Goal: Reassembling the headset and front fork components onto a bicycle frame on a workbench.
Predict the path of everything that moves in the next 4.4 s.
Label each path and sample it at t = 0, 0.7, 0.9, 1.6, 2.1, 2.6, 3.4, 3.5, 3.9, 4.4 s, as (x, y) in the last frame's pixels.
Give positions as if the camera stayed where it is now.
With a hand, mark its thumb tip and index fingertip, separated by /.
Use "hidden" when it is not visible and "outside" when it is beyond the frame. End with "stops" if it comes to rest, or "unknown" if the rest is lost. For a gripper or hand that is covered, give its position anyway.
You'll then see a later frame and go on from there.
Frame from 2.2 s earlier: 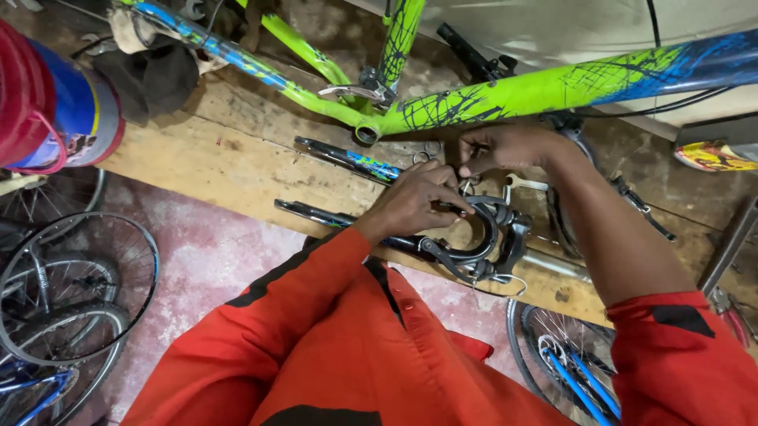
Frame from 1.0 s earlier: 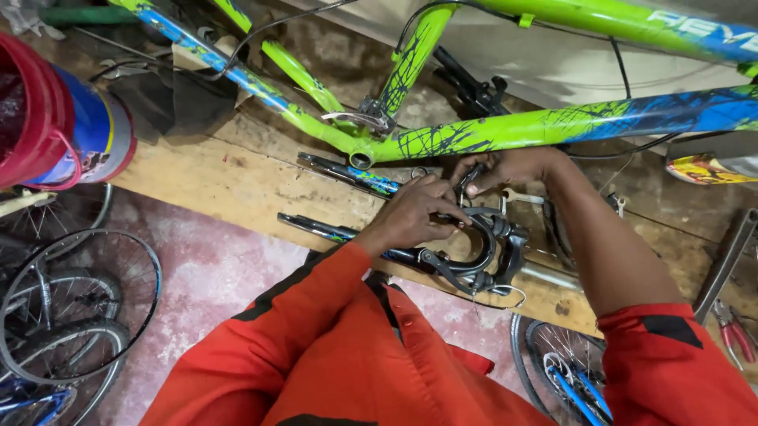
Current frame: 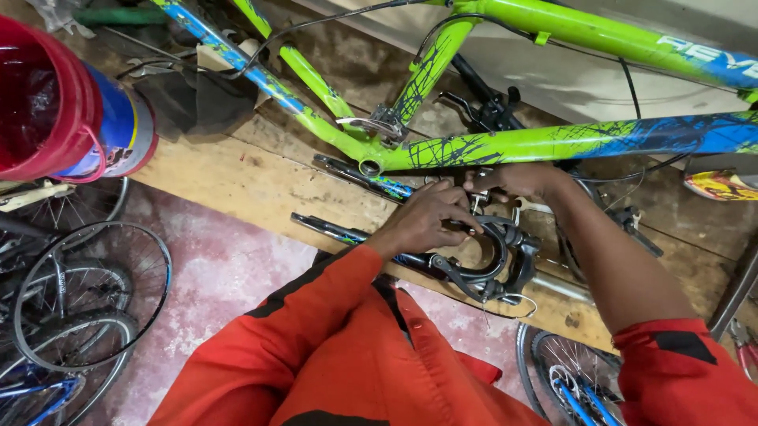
small silver socket wrench: (480, 189) (479, 193) (480, 191) (483, 194) (480, 191) (483, 196) (480, 206) (482, 205) hidden hidden
right hand: (461, 185)/(491, 199) (456, 188)/(457, 183) (482, 193)/(475, 192) (463, 190)/(479, 198) (461, 189)/(486, 199) (486, 190)/(508, 197) (474, 189)/(472, 203) (472, 199)/(467, 203) (468, 200)/(471, 211) (478, 197)/(478, 208)

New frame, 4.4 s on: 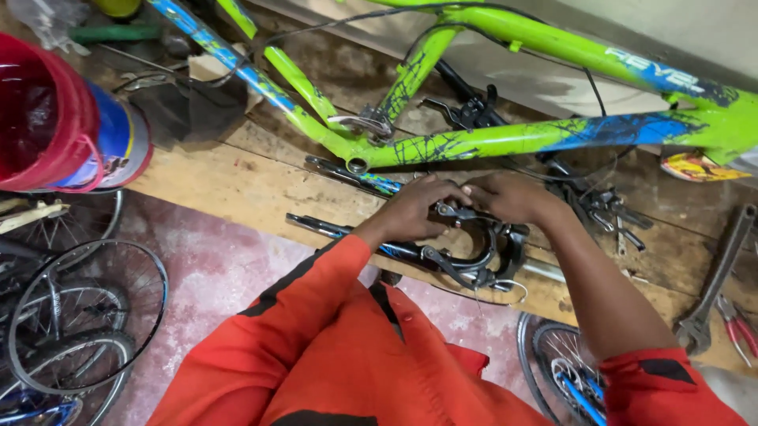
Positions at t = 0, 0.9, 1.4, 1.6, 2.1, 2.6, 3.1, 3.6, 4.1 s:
black suspension fork: (436, 231) (437, 233) (439, 233) (439, 232) (454, 241) (451, 250) (455, 254) (460, 249) (456, 243)
left hand: (451, 235)/(469, 204) (456, 237)/(457, 211) (457, 233)/(455, 207) (457, 235)/(460, 209) (458, 237)/(468, 213) (460, 248)/(470, 220) (463, 218)/(468, 220) (442, 302)/(435, 214) (432, 290)/(439, 212)
right hand: (465, 185)/(466, 198) (464, 198)/(470, 200) (456, 190)/(472, 191) (461, 185)/(475, 194) (465, 181)/(477, 187) (472, 174)/(484, 183) (567, 220)/(569, 218) (469, 307)/(508, 266) (478, 289)/(505, 259)

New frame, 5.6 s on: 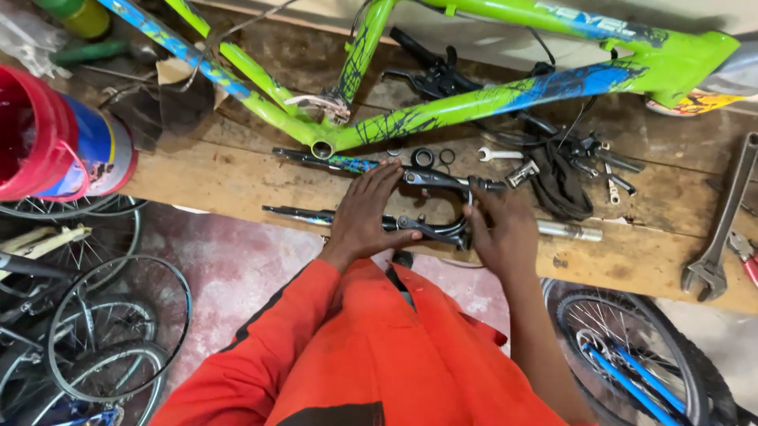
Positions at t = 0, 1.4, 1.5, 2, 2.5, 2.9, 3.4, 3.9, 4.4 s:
black suspension fork: (420, 204) (430, 205) (431, 205) (432, 205) (434, 204) (438, 211) stops
black brake cable with silver guide: (471, 263) (512, 261) (513, 261) (516, 259) (541, 256) (520, 230) (527, 229) (574, 234) (579, 223)
left hand: (422, 241)/(402, 172) (423, 252)/(405, 175) (423, 251)/(406, 175) (423, 247)/(407, 177) (425, 245)/(408, 175) (495, 234)/(507, 214) (468, 208)/(471, 209) (468, 203)/(473, 200) (486, 207)/(492, 200)
right hand: (466, 209)/(474, 190) (509, 190)/(502, 193) (505, 190)/(500, 191) (504, 183)/(501, 182) (521, 210)/(508, 196) (486, 233)/(492, 186) (508, 228)/(497, 232) (573, 247)/(576, 242) (544, 218)/(550, 206)

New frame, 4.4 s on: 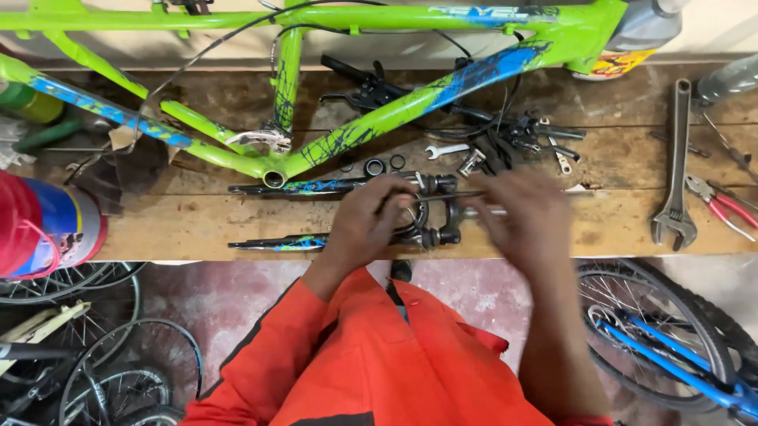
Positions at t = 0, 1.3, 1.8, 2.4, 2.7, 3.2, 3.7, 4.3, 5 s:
black brake cable with silver guide: (468, 194) (476, 225) (462, 215) (474, 227) (477, 230) (479, 230) (484, 233) (475, 231) (472, 232)
left hand: (411, 199)/(418, 192) (468, 230)/(472, 227) (424, 217)/(432, 222) (469, 234)/(475, 224) (465, 232)/(475, 222) (468, 234)/(474, 233) stops
right hand: (466, 199)/(467, 187) (517, 214)/(501, 246) (529, 206)/(511, 250) (513, 215)/(510, 195) (487, 226)/(497, 214) (497, 221)/(505, 226) (495, 235)/(502, 226) (495, 223)/(498, 226) (489, 212)/(499, 212)

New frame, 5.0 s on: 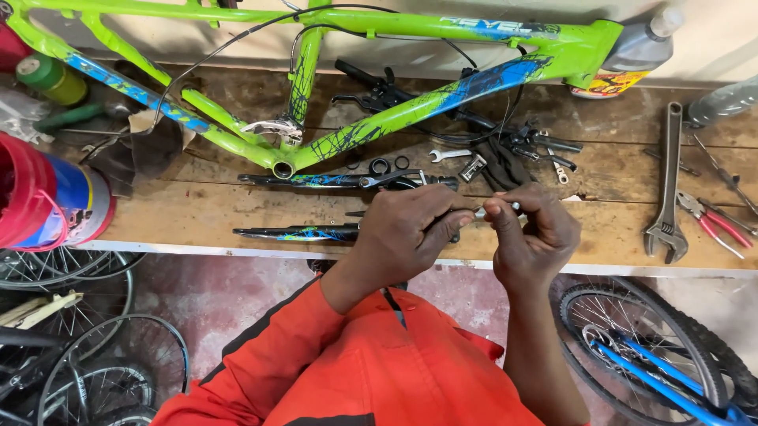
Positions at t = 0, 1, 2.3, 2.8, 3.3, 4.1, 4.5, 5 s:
black brake cable with silver guide: (471, 213) (418, 167) (551, 221) (536, 229) (543, 230) (527, 228) (497, 231) (460, 255)
left hand: (469, 211)/(471, 210) (430, 164)/(441, 192) (442, 202)/(449, 202) (446, 205)/(451, 202) (432, 202)/(440, 197) (442, 205)/(444, 199) (433, 209)/(434, 197) (421, 204)/(421, 190)
right hand: (489, 197)/(497, 199) (471, 207)/(483, 185) (535, 210)/(512, 205) (519, 216)/(499, 211) (525, 217)/(502, 213) (489, 210)/(472, 206) (504, 212)/(459, 228) (463, 228)/(449, 244)

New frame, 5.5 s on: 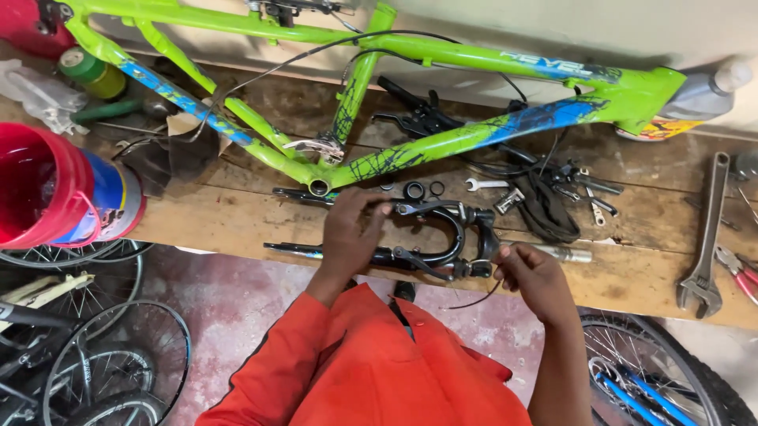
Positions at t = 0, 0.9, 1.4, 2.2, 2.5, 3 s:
black brake cable with silver guide: (495, 285) (478, 294) stops
left hand: (387, 206)/(386, 200) (274, 95)/(245, 59) (305, 99)/(298, 91) (395, 217)/(405, 189) (399, 219)/(395, 197) (411, 236)/(398, 219)
right hand: (505, 246)/(496, 263) (507, 143)/(507, 148) (493, 136)/(491, 145) (511, 255)/(503, 270) (513, 251)/(490, 269) (532, 261)/(502, 290)

